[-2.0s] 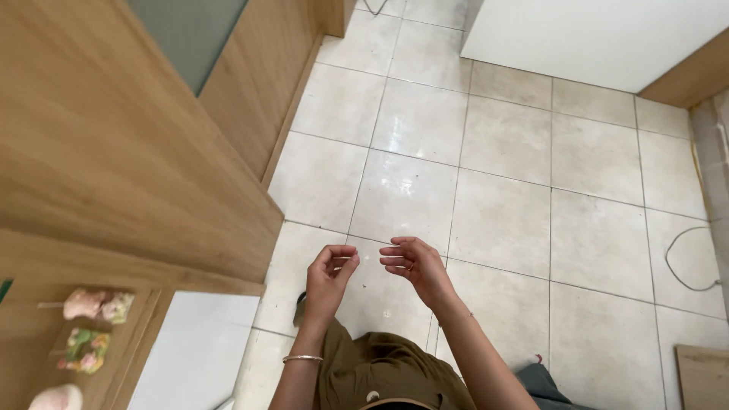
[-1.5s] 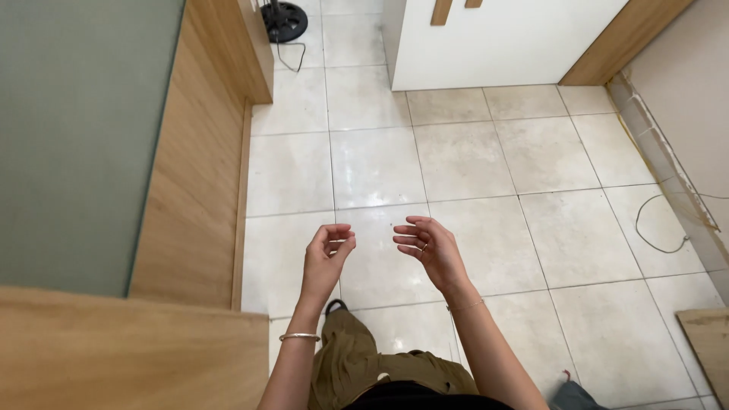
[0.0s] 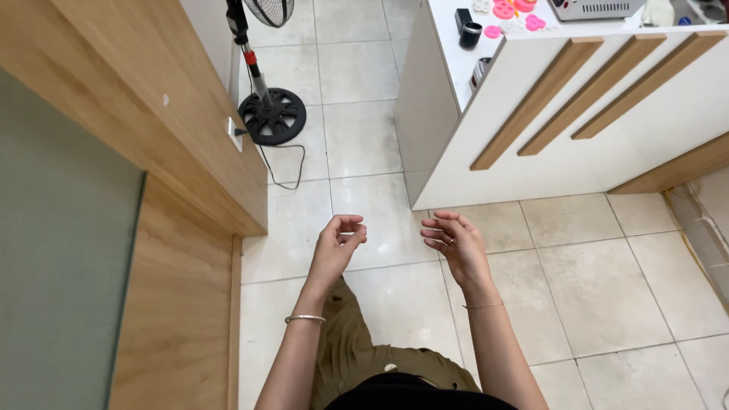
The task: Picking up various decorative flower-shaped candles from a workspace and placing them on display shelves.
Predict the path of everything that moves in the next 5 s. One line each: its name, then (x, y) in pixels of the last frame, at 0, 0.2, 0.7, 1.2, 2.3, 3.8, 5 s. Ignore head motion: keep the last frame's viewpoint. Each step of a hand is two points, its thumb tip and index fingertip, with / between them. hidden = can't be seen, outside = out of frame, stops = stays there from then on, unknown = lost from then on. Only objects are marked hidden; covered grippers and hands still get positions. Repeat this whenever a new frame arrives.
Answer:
left hand: (365, 231)/(363, 222) (335, 144)/(334, 138) (349, 50)/(347, 48) outside outside outside outside
right hand: (446, 220)/(437, 214) (417, 147)/(409, 143) (416, 52)/(410, 51) outside outside outside outside

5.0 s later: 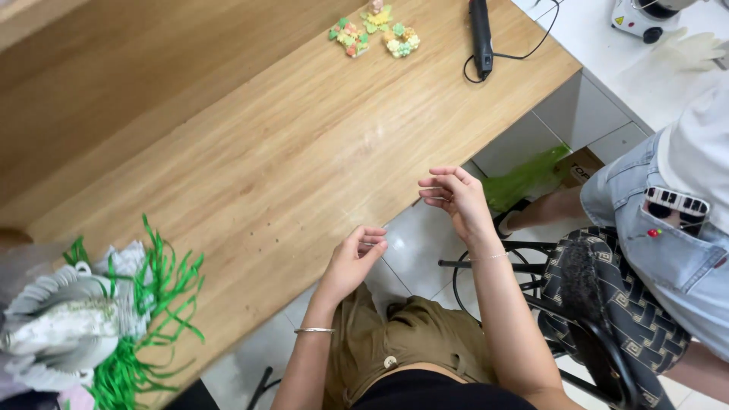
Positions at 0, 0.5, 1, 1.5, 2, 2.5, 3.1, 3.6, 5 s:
green, orange and cream succulent wreath candle: (401, 41) (401, 41) (401, 41) (401, 41) (392, 42) (392, 25) (343, 33) (345, 38) (294, 131)
left hand: (384, 243)/(381, 234) (348, 201)/(347, 195) (365, 149)/(352, 141) (399, 128)/(389, 128) (392, 123)/(378, 124) (365, 61)/(355, 64) (300, 64)/(312, 50) (367, 76)/(301, 27) (319, 158)/(292, 136)
right hand: (442, 176)/(435, 171) (448, 164)/(444, 159) (429, 88)/(426, 89) (386, 72)/(414, 31) (384, 69)/(402, 28) (379, 55)/(399, 14) (390, 27)/(368, 14) (402, 36)/(369, 27) (325, 107)/(288, 122)

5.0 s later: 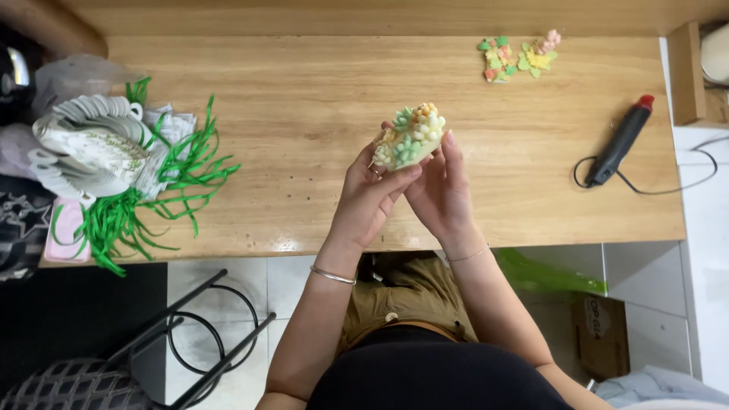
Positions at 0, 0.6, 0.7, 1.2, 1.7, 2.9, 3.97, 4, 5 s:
green, orange and cream succulent wreath candle: (410, 138) (361, 163) (350, 188) (246, 383) outside outside outside outside outside
left hand: (410, 172)/(397, 129) (414, 197)/(313, 162) (407, 212)/(304, 190) (310, 336)/(225, 369) outside outside outside outside outside
right hand: (452, 132)/(407, 118) (391, 107)/(324, 120) (367, 126)/(302, 152) (245, 271)/(205, 318) outside outside outside outside outside

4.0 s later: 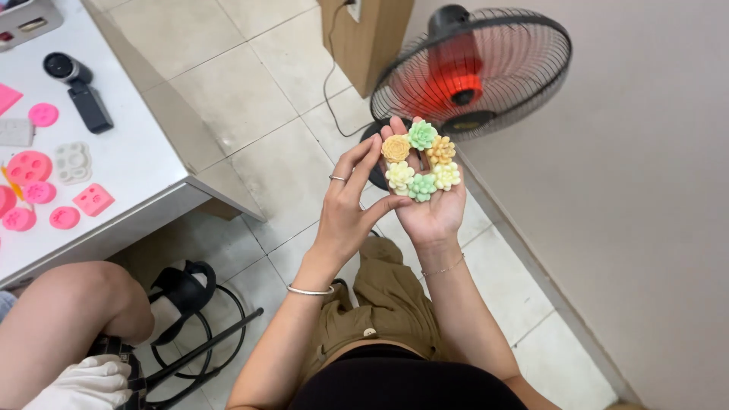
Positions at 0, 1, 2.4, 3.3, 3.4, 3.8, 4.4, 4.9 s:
green, orange and cream succulent wreath candle: (420, 162) outside outside outside outside outside outside outside
left hand: (404, 201)/(379, 138) outside outside outside outside outside outside outside
right hand: (449, 153)/(419, 118) outside outside outside outside outside outside outside

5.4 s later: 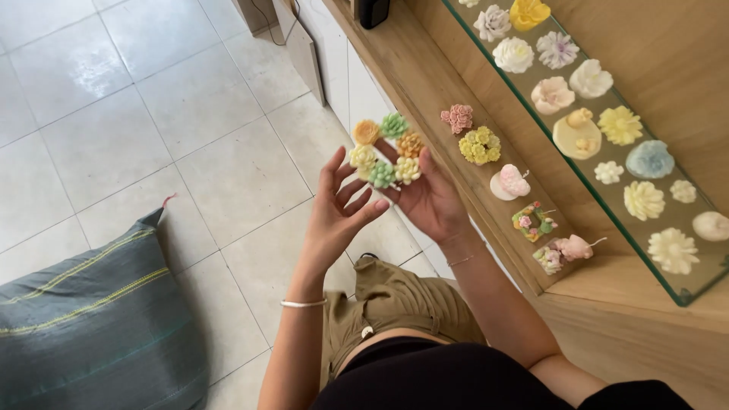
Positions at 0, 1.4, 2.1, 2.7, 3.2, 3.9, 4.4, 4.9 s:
green, orange and cream succulent wreath candle: (386, 150) (413, 69) (441, 79) (447, 84) (448, 79) (448, 79) (448, 79) hidden
left hand: (384, 204)/(343, 148) (390, 81)/(438, 31) (423, 93)/(467, 64) (423, 98)/(467, 73) (425, 94)/(462, 44) (428, 182)/(443, 170) (481, 403)/(488, 405) outside
right hand: (430, 148)/(395, 135) (441, 94)/(426, 79) (413, 125)/(405, 125) (418, 130)/(412, 126) (418, 147)/(415, 144) (460, 253)/(456, 237) outside outside

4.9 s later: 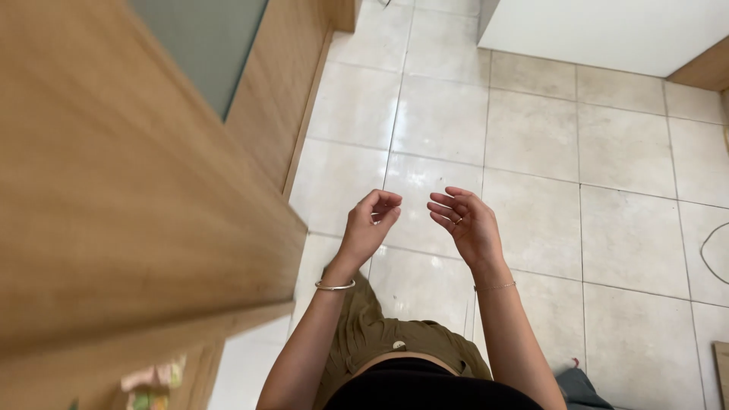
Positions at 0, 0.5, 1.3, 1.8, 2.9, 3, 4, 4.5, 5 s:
left hand: (397, 209)/(397, 201) (405, 69)/(406, 68) outside outside outside outside outside outside outside
right hand: (461, 196)/(447, 189) (461, 68)/(451, 66) outside outside outside outside outside outside outside

